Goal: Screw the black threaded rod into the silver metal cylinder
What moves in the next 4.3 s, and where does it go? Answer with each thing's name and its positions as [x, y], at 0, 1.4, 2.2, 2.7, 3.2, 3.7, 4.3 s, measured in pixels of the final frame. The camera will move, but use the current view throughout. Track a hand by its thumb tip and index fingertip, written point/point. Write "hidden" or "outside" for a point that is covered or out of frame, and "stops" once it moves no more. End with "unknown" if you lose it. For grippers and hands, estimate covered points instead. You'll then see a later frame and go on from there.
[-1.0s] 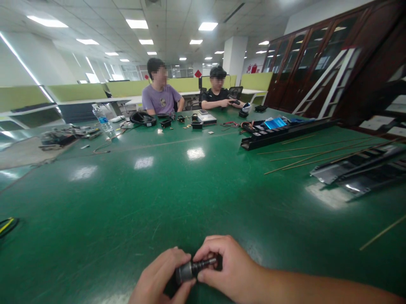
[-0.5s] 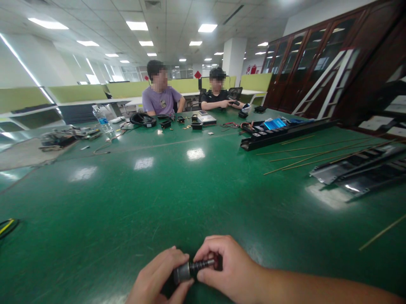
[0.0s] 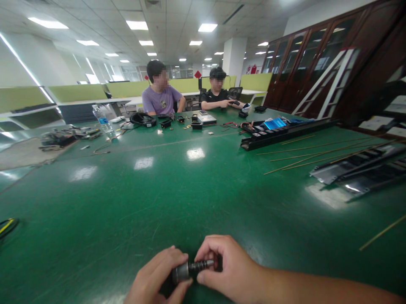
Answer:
silver metal cylinder: [181, 272] [179, 271] [178, 271] [174, 269] [174, 269] [173, 271] [170, 270]
black threaded rod: [201, 266] [199, 266] [198, 266] [195, 263] stops
left hand: [187, 280]/[186, 261] [187, 279]/[186, 258] [186, 279]/[187, 258] [182, 278]/[182, 257] stops
right hand: [201, 280]/[198, 269] [202, 280]/[200, 270] [203, 283]/[201, 270] [200, 275]/[200, 268] [200, 277]/[200, 267] [198, 272]/[200, 267] [197, 267]/[201, 266]

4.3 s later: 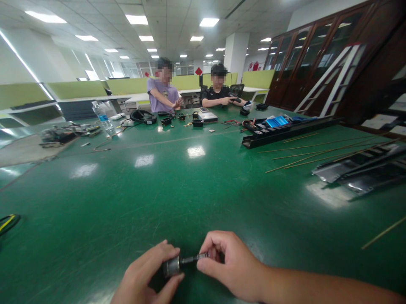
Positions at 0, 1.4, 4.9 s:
right hand: [198, 265]/[202, 263] [200, 270]/[202, 266] [197, 302]/[196, 298]

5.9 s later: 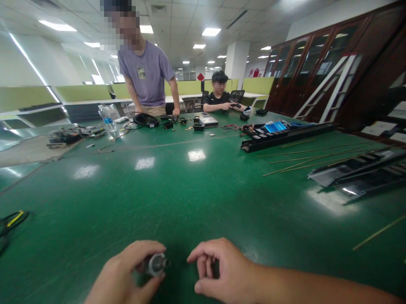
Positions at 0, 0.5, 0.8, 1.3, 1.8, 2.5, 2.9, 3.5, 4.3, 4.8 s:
silver metal cylinder: [155, 264] [181, 263] [182, 264] [185, 268] stops
black threaded rod: [164, 263] [197, 250] [201, 258] [204, 262] [204, 262] [202, 262] [202, 263] [201, 264] [202, 266] [203, 268]
left hand: [164, 269]/[169, 252] [192, 270]/[194, 243] [188, 268]/[189, 251] [190, 272]/[192, 259] [188, 273]/[190, 259] [187, 268]/[190, 254] [188, 268]/[190, 254] [187, 271]/[189, 256] [188, 273]/[189, 257] [190, 276]/[194, 262]
right hand: [195, 296]/[187, 269] [199, 282]/[197, 270] [200, 275]/[192, 251] [200, 276]/[196, 266] [201, 276]/[196, 266] [200, 274]/[196, 267] [198, 279]/[197, 268] [199, 277]/[198, 268] [200, 279]/[199, 270] [200, 281]/[198, 270]

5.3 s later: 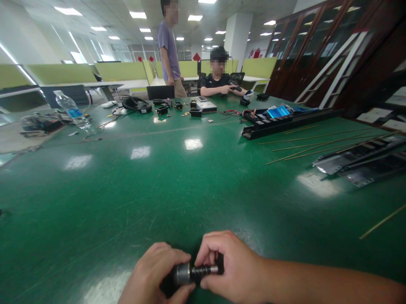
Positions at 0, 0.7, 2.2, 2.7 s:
silver metal cylinder: [182, 274] [180, 273] [167, 269] [169, 269]
black threaded rod: [204, 270] [202, 266] [192, 260] [192, 258]
left hand: [190, 278]/[194, 265] [189, 277]/[190, 260] [178, 272]/[178, 254] [177, 275]/[176, 257]
right hand: [206, 289]/[199, 272] [200, 283]/[198, 270] [197, 270]/[200, 266] [196, 265]/[200, 261]

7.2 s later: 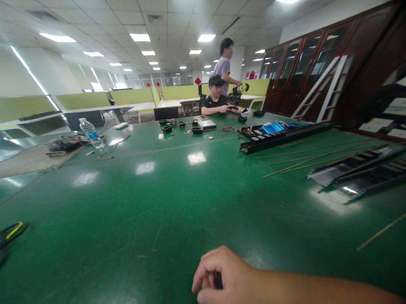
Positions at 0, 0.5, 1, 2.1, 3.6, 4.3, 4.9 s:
silver metal cylinder: hidden hidden outside [143, 289] [140, 293] [147, 301] [149, 301]
black threaded rod: hidden hidden outside [141, 276] [160, 287] [170, 292] [171, 294]
right hand: [200, 303]/[193, 299] [201, 264]/[194, 255] [189, 267]/[189, 254] [182, 257]/[189, 245] outside/[153, 284] outside/[158, 287] outside/[161, 298]

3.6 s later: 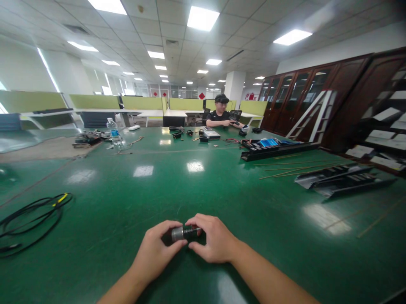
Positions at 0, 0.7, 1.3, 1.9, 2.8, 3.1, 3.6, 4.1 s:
silver metal cylinder: [177, 234] [182, 238] stops
black threaded rod: [191, 231] [197, 235] stops
left hand: [183, 240]/[183, 229] [189, 247]/[190, 232] stops
right hand: [193, 247]/[187, 228] [196, 245]/[189, 231] [196, 243]/[192, 236] [196, 242]/[193, 237] [195, 242]/[195, 237] [196, 241]/[196, 237] stops

